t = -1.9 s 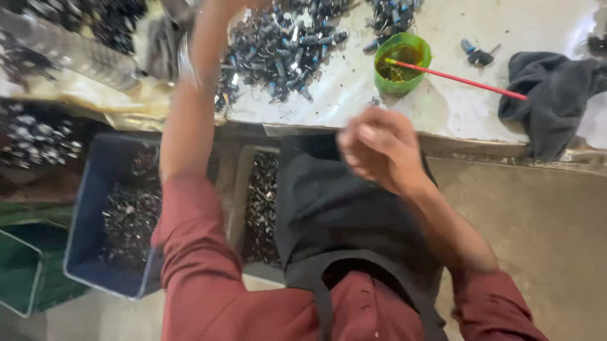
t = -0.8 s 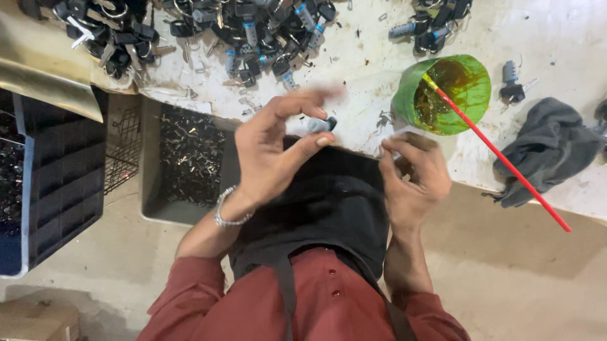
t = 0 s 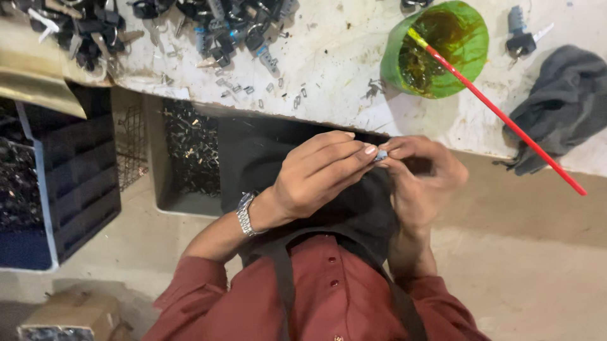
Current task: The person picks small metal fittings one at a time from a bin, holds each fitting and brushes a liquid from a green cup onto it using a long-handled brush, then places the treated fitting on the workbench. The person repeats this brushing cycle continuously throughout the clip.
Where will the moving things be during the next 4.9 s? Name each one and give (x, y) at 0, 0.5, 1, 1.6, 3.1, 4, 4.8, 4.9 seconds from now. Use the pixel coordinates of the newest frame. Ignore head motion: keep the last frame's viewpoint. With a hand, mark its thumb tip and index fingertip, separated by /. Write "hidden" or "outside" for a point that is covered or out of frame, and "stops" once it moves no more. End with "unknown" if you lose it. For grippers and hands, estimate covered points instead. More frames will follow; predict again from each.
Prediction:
long red-handled brush: (497, 112) (519, 137) (473, 149) (501, 103) stops
grey lock cylinder with black key: (378, 155) (332, 116) (356, 121) hidden hidden hidden hidden hidden
left hand: (367, 164)/(365, 150) (338, 127)/(332, 99) (357, 135)/(353, 107) (242, 75)/(265, 52) (355, 154)/(348, 141) (292, 36)/outside (347, 170)/(354, 147) (349, 165)/(362, 147)
right hand: (381, 153)/(398, 153) (561, 168)/(538, 148) (532, 175)/(510, 162) (367, 149)/(382, 131) (423, 135)/(438, 130) (384, 146)/(388, 145) (369, 150)/(373, 153) (373, 159)/(382, 155)

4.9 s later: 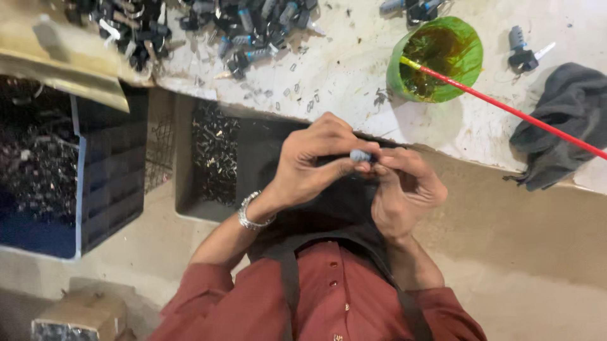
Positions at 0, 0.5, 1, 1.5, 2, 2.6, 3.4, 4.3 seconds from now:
long red-handled brush: (507, 109) (507, 109) (507, 109) (505, 117) (543, 141) (523, 140) (505, 107) (505, 107)
grey lock cylinder with black key: (361, 156) (369, 166) (373, 167) (356, 157) (352, 132) (323, 140) hidden hidden
grey lock cylinder with black key: hidden hidden hidden hidden hidden hidden (259, 81) (374, 151)
left hand: (358, 163)/(370, 145) (359, 169)/(368, 170) (364, 166)/(374, 166) (348, 152)/(359, 156) (341, 126)/(358, 126) (309, 125)/(328, 129) (266, 90)/(256, 76) (365, 164)/(361, 151)
right hand: (382, 160)/(390, 156) (385, 165)/(392, 162) (386, 168)/(398, 166) (529, 130)/(516, 124) (600, 171)/(562, 153) (575, 184)/(555, 163) (395, 126)/(400, 119) (382, 159)/(393, 154)

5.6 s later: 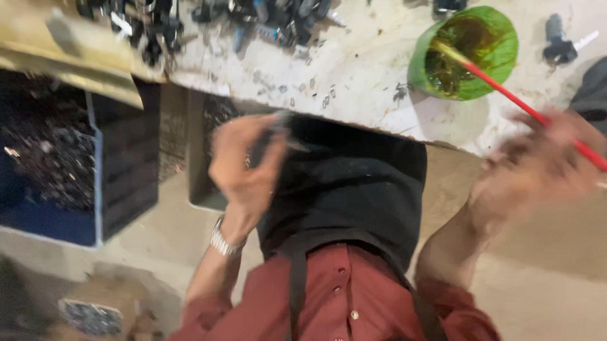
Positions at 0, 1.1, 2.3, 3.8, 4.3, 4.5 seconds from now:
long red-handled brush: (531, 112) (542, 107) (585, 140) (542, 110) stops
grey lock cylinder with black key: hidden (350, 139) (371, 139) hidden hidden hidden
grey lock cylinder with black key: hidden hidden hidden (293, 53) (321, 133) (383, 164)
left hand: (285, 136)/(276, 116) (349, 140)/(355, 115) (368, 149)/(369, 127) (294, 56)/(285, 41) (329, 141)/(315, 122) (376, 173)/(371, 154)
right hand: (569, 133)/(550, 130) (400, 153)/(404, 149) outside/(575, 139) (398, 155)/(432, 115) (418, 164)/(420, 159) (402, 161)/(405, 160)

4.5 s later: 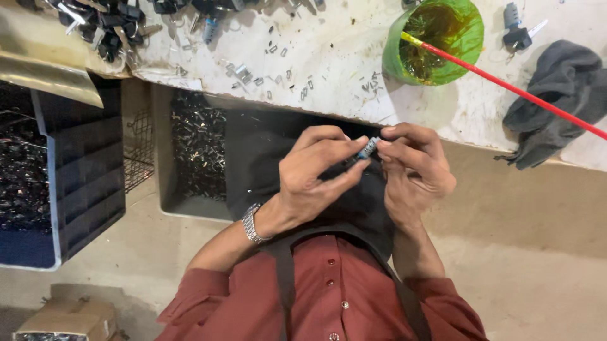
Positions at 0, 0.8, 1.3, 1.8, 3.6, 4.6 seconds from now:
long red-handled brush: (509, 87) (501, 104) (457, 151) (493, 82) stops
grey lock cylinder with black key: (366, 150) (353, 135) (349, 127) hidden hidden hidden
left hand: (360, 160)/(355, 139) (350, 146)/(345, 122) (349, 138)/(343, 114) (240, 115)/(229, 95) outside (273, 67)/(262, 49)
right hand: (384, 146)/(387, 144) (527, 119)/(510, 109) (510, 169)/(484, 165) (456, 115)/(455, 113) (363, 106)/(370, 89) (393, 110)/(397, 103)

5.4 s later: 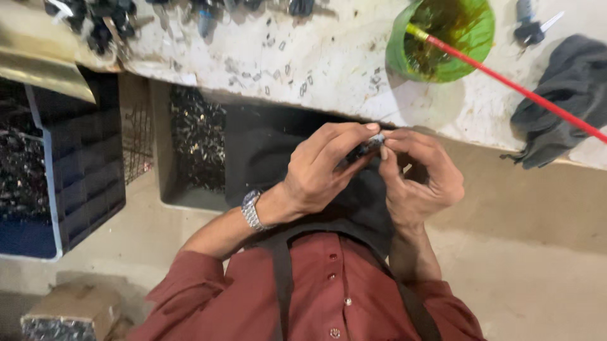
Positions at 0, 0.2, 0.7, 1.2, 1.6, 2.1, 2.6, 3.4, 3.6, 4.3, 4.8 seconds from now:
long red-handled brush: (517, 88) (517, 88) (517, 88) (517, 88) (517, 88) (517, 88) (519, 91) (538, 116) (499, 59) stops
grey lock cylinder with black key: hidden hidden hidden (338, 133) (364, 154) (367, 150) (359, 135) (295, 137) hidden hidden hidden
left hand: (367, 152)/(364, 128) (366, 154)/(360, 132) (263, 49)/(266, 13) (324, 129)/(339, 119) (349, 154)/(362, 150) (357, 158)/(364, 143) (350, 132)/(361, 138) (284, 130)/(296, 128) (195, 119)/(190, 109) (251, 107)/(246, 93) outside
right hand: (386, 142)/(396, 141) (390, 146)/(400, 145) (383, 147)/(387, 143) (378, 145)/(387, 142) (377, 149)/(391, 146) (381, 151)/(392, 147) (520, 113)/(521, 103) (559, 150)/(542, 125) (478, 106)/(479, 101) (365, 117)/(374, 89) (384, 106)/(392, 94)

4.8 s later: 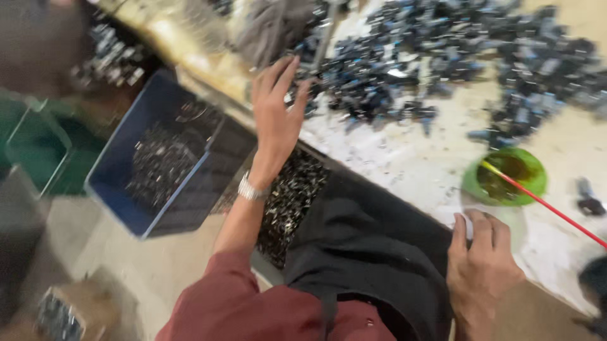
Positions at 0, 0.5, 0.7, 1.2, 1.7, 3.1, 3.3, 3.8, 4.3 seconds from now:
long red-handled brush: (564, 219) (564, 219) (564, 219) (564, 219) (564, 219) (564, 219) (564, 219) (601, 270) (574, 294)
grey lock cylinder with black key: hidden hidden hidden hidden (379, 130) (455, 234) (458, 239) (434, 205) (447, 211)
left hand: (313, 91)/(306, 70) (392, 114)/(395, 102) (392, 128)/(400, 110) (401, 118)/(395, 106) (390, 127)/(394, 116) (440, 239)/(449, 224) (441, 237)/(446, 222) (433, 217)/(436, 196) (443, 219)/(444, 199)
right hand: (458, 223)/(467, 216) (459, 231)/(464, 221) (458, 238)/(463, 227) (449, 240)/(458, 237) (453, 243)/(460, 239) (460, 246)/(471, 249) (472, 244)/(486, 248) outside/(593, 254) outside/(583, 301)

